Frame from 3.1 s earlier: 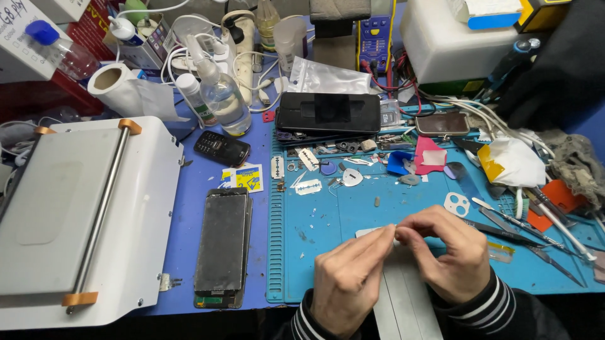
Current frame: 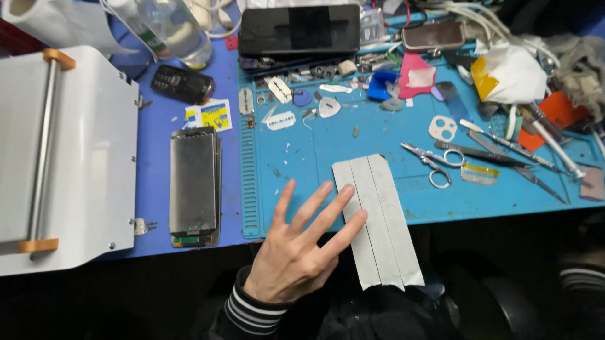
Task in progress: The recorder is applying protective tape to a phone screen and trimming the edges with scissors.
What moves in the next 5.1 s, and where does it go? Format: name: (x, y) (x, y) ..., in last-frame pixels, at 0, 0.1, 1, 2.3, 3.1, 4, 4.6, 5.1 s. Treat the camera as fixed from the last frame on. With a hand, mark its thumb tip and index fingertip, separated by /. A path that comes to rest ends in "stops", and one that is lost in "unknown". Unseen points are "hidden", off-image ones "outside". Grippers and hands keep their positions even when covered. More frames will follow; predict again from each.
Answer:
phone screen covered in grey tape strips: (377, 222) (370, 222) (372, 148) (335, 206) (332, 202) (333, 207) stops
small silver scissors: (427, 161) (427, 161) hidden (408, 155) (389, 163) (384, 167) (388, 170) (378, 167)
left hand: (343, 239)/(364, 212) (353, 232)/(373, 215) (389, 204)/(374, 163) (335, 166)/(355, 158) (332, 166)/(357, 163) (338, 172)/(361, 165) (339, 174)/(365, 172) (337, 174)/(359, 163)

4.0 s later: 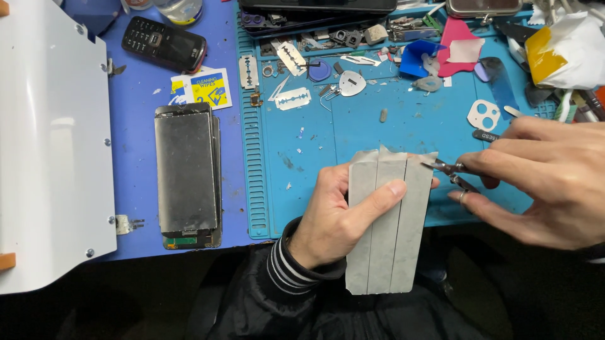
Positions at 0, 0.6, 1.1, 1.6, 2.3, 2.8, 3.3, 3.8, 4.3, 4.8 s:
small silver scissors: (456, 176) (460, 178) (453, 177) (455, 175) (454, 175) (454, 176) (457, 176) (450, 173) (462, 173) (478, 172)
left hand: (402, 184)/(425, 170) (404, 186)/(431, 180) (402, 185)/(423, 167) (403, 186)/(427, 185) (405, 188)/(427, 176) (404, 188)/(428, 187) (402, 187)/(429, 188) (403, 186)/(425, 175) (407, 190)/(430, 190) (410, 190)/(431, 189)
right hand: (455, 200)/(462, 167) (465, 206)/(468, 170) (448, 208)/(460, 171) (451, 205)/(460, 170) (456, 209)/(458, 165) (459, 209)/(456, 165) (462, 207)/(462, 167) (448, 203)/(455, 168) (469, 198)/(466, 160) (480, 212)/(473, 159)

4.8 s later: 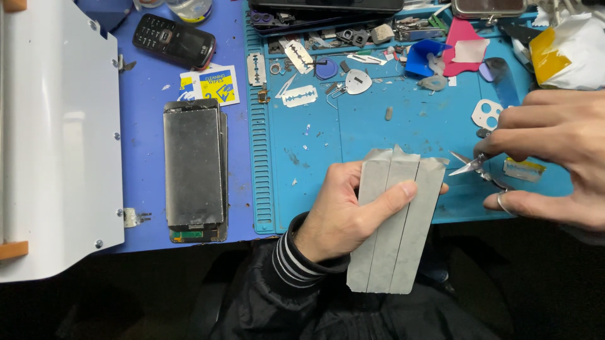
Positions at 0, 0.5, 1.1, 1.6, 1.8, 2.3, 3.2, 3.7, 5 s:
small silver scissors: (483, 168) (470, 176) (474, 176) (474, 173) (466, 175) (470, 174) (458, 178) (461, 175) (443, 178)
left hand: (414, 184)/(435, 184) (418, 192)/(414, 208) (420, 191)/(437, 192) (418, 190)/(437, 193) (420, 193)/(427, 198) (419, 195)/(434, 193) (421, 198)/(409, 215) (418, 197)/(430, 199) (421, 200)/(413, 213)
right hand: (484, 209)/(478, 156) (477, 211)/(470, 169) (482, 208)/(467, 173) (480, 202)/(468, 169) (473, 205)/(462, 167) (477, 201)/(461, 176) (466, 204)/(451, 173) (472, 194)/(452, 169) (451, 199)/(437, 174)

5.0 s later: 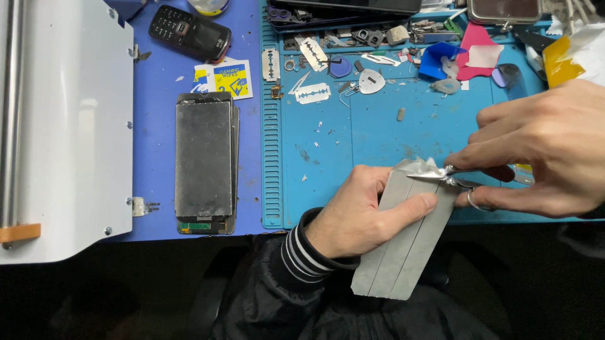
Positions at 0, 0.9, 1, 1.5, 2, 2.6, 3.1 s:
phone screen covered in grey tape strips: (406, 231) (405, 234) (405, 235) (403, 237) (424, 227) (426, 234) (426, 240)
small silver scissors: (453, 178) (451, 178) (452, 178) (448, 180) (491, 157) (493, 171) (509, 173)
left hand: (431, 198)/(422, 211) (434, 203)/(428, 212) (435, 204)/(429, 212) (441, 208)/(425, 218) (438, 203)/(453, 182) (440, 213)/(459, 193) (444, 220)/(462, 202)
right hand: (460, 199)/(447, 173) (457, 201)/(444, 173) (459, 199)/(447, 172) (457, 204)/(443, 177) (489, 192)/(484, 163) (489, 205)/(484, 182) (516, 199)/(497, 176)

